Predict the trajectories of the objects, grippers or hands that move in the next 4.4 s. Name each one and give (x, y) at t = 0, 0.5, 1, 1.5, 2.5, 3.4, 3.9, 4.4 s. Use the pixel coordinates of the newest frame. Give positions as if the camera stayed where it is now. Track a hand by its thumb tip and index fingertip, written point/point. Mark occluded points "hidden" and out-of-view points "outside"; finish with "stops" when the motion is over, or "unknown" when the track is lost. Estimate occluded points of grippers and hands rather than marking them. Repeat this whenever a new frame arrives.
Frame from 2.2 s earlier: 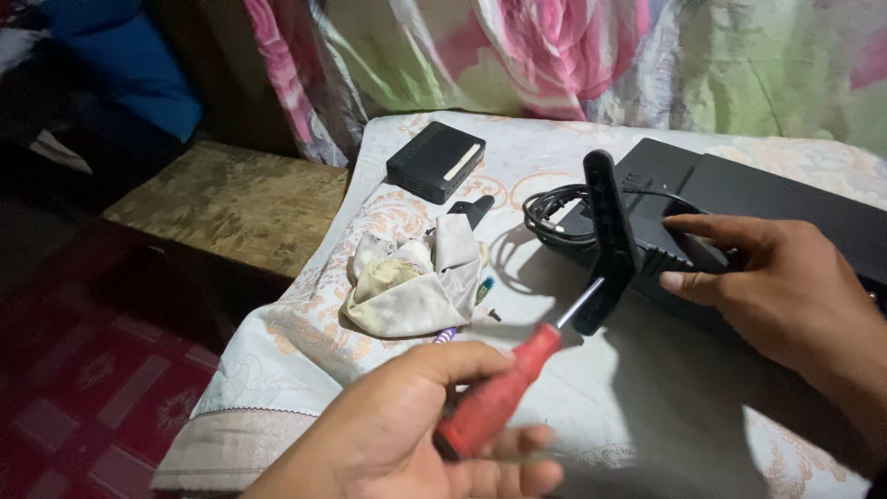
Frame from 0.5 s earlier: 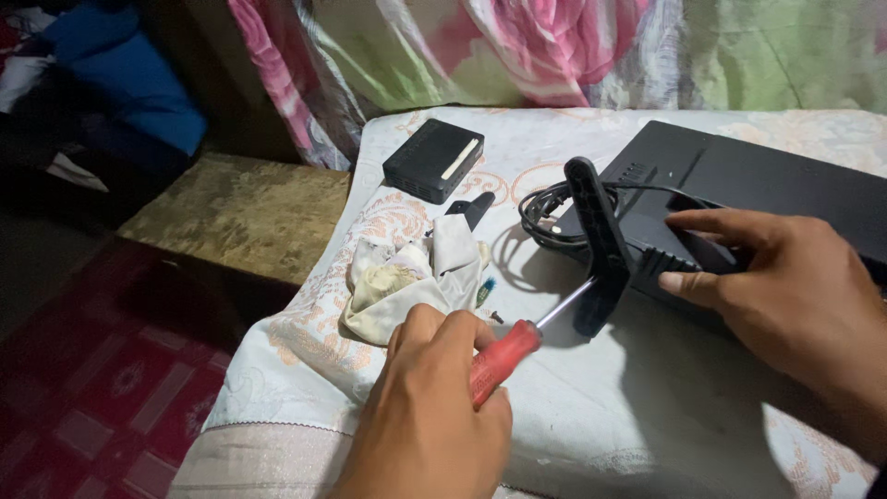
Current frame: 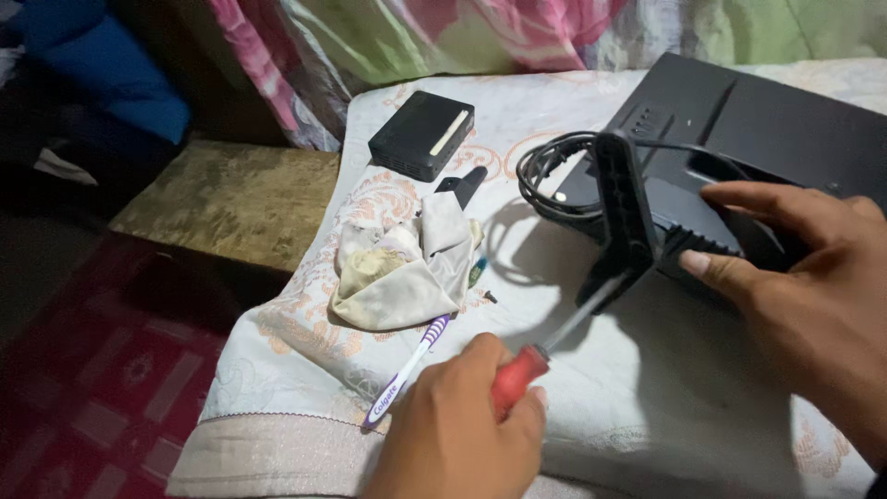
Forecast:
red-handled screwdriver: (527, 366) (511, 226) (544, 192) (536, 182) (544, 184) (557, 199) (556, 188) (431, 265)
black flat-screen TV: (790, 173) (774, 178) (750, 180) (750, 188) (762, 181) (773, 187) (823, 197) (798, 231)
black V-shaped TV stand leg: (628, 229) (616, 232) (591, 222) (581, 222) (576, 238) (595, 229) (601, 208) (603, 219)
left hand: (524, 398)/(498, 391) (615, 267)/(546, 261) (625, 235)/(585, 271) (619, 221)/(595, 250) (614, 245)/(599, 250) (622, 259)/(578, 250) (624, 237)/(586, 215) (460, 298)/(438, 297)
right hand: (691, 266)/(712, 207) (680, 275)/(712, 217) (661, 281)/(688, 221) (656, 272)/(675, 225) (660, 284)/(691, 237) (659, 268)/(695, 209) (656, 248)/(693, 199) (676, 262)/(715, 202)

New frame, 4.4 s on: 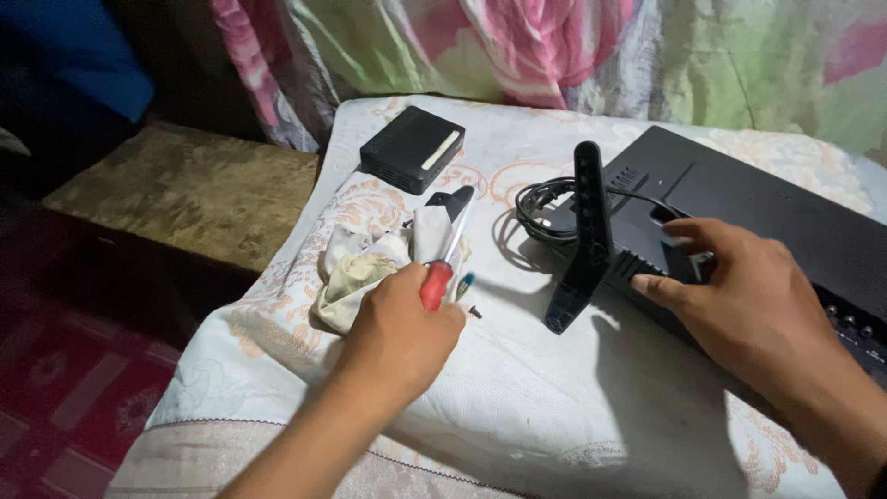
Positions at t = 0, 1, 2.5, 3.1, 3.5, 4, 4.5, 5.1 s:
red-handled screwdriver: (439, 273) (388, 302) (420, 314) stops
black flat-screen TV: (783, 249) (783, 249) (804, 273) (879, 273) outside outside (870, 250) (866, 259)
black V-shaped TV stand leg: (593, 243) (593, 243) (593, 243) (684, 158) (710, 94) (685, 103) (671, 115) (656, 124)
small dark screw: (475, 312) (466, 322) (532, 285) hidden hidden hidden hidden hidden
left hand: (450, 309)/(428, 307) (426, 306)/(419, 305) (519, 290)/(514, 297) (624, 208)/(618, 210) (686, 150)/(683, 144) (628, 151)/(621, 138) (653, 179)/(659, 175) (638, 199)/(642, 206)
right hand: (646, 287)/(679, 236) (470, 327)/(468, 325) (624, 279)/(668, 238) (743, 205)/(749, 171) (782, 150)/(761, 132) (765, 154)/(745, 139) (734, 168)/(726, 148) (722, 176)/(722, 150)

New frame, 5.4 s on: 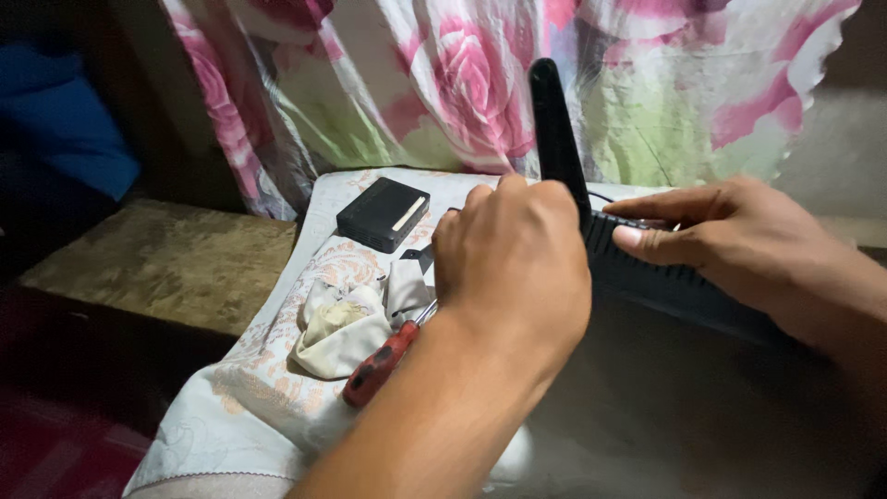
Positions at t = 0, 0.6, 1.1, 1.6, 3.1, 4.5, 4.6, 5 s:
red-handled screwdriver: (401, 337) (401, 337) (398, 340) (397, 342) (394, 371) (413, 356) (420, 353) (422, 359)
black flat-screen TV: (728, 298) (716, 306) (697, 294) (687, 291) (662, 315) (655, 310) stops
black V-shaped TV stand leg: (568, 187) (553, 202) (547, 209) (545, 207) (512, 247) stops
left hand: (553, 234)/(553, 235) (530, 250)/(535, 256) (465, 234)/(465, 214) (405, 369)/(392, 345) (389, 392)/(401, 381) (422, 370)/(425, 358) (431, 382)/(433, 353) (418, 395)/(422, 369)
right hand: (618, 241)/(619, 220) (600, 241)/(603, 223) (606, 241)/(605, 220) (603, 236)/(601, 213) (571, 267)/(579, 240) (573, 259)/(581, 233) stops

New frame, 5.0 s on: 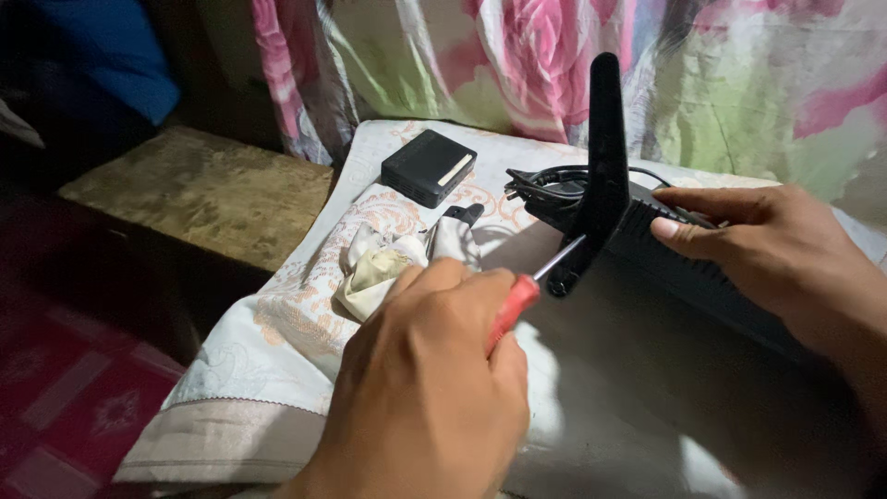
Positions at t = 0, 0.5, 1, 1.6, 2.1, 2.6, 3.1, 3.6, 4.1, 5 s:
red-handled screwdriver: (520, 294) (519, 292) (512, 294) (513, 306) (505, 300) (505, 298) (509, 305) (505, 307) (503, 286) (507, 287)
black V-shaped TV stand leg: (606, 194) (603, 198) (597, 200) (594, 208) (588, 208) (590, 211) (591, 212) (588, 213) stops
left hand: (506, 330)/(508, 307) (512, 317)/(489, 338) (509, 310)/(474, 365) (510, 327)/(479, 356) (498, 331)/(492, 308) (491, 326)/(472, 341) (485, 302)/(497, 349) (488, 301)/(504, 320) (495, 297)/(489, 328) (502, 308)/(488, 324)
right hand: (658, 230)/(662, 201) (654, 227)/(663, 205) (647, 231)/(661, 206) (641, 237)/(656, 210) (637, 240)/(652, 213) (636, 241)/(652, 212) stops

